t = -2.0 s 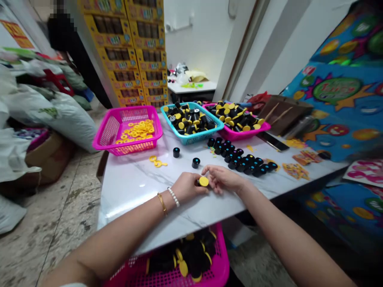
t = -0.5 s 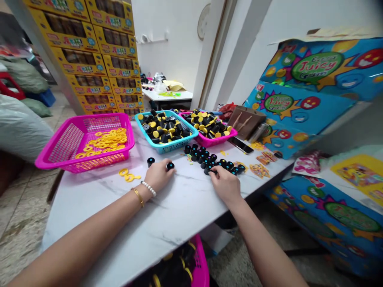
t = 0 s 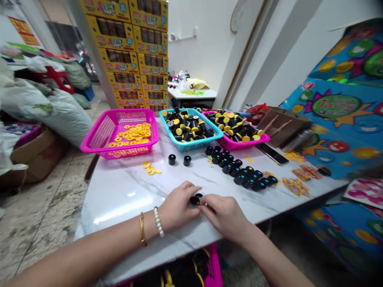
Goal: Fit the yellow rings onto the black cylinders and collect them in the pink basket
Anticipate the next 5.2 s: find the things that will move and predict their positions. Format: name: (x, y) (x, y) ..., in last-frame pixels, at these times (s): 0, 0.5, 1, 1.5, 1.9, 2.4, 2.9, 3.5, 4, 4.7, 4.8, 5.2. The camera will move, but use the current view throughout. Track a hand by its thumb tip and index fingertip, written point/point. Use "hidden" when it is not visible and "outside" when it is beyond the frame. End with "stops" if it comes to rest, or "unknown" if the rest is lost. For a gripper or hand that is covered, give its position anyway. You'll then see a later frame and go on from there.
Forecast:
black cylinder with blue centre: (196, 199) (193, 197) (190, 195) (191, 201) (191, 200) (193, 201) (192, 203) (192, 205) (193, 205) (192, 253) (191, 272) hidden
yellow ring with tab: (152, 171) (150, 171) (205, 187) (193, 203) (193, 200) (193, 200) (194, 204) (197, 206) (197, 205) (195, 255) (194, 275) hidden
yellow ring with tab: (147, 165) (146, 166) (188, 187) stops
right hand: (206, 205)/(205, 208) (149, 176)/(152, 168) (205, 181)/(207, 190) (192, 200)/(193, 192) (191, 197)/(193, 194) (191, 195)/(196, 197) (192, 194)/(198, 195) (195, 204)/(197, 198) (201, 206)/(201, 199) (192, 251)/(198, 246) (195, 247)/(200, 245) (196, 166)/(196, 161)

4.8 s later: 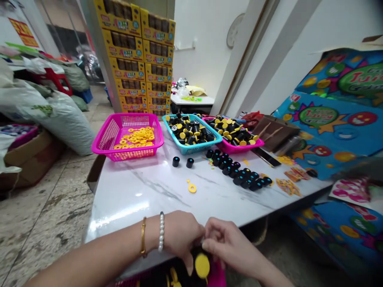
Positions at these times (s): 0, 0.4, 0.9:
left hand: (196, 282)/(198, 248) (188, 180)/(183, 184) (179, 164)/(174, 156)
right hand: (203, 240)/(207, 238) (199, 168)/(199, 163) (192, 166)/(192, 161)

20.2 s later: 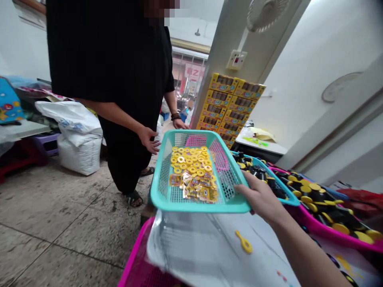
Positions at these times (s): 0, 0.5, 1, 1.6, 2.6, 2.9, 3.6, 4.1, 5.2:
teal basket of yellow rings: (196, 171) (207, 149) stops
right hand: (235, 184)/(229, 174) (239, 143)/(235, 150) outside outside (289, 275)/(283, 265) (273, 220)/(268, 218) outside (270, 222)/(269, 218) (257, 196)/(257, 200)

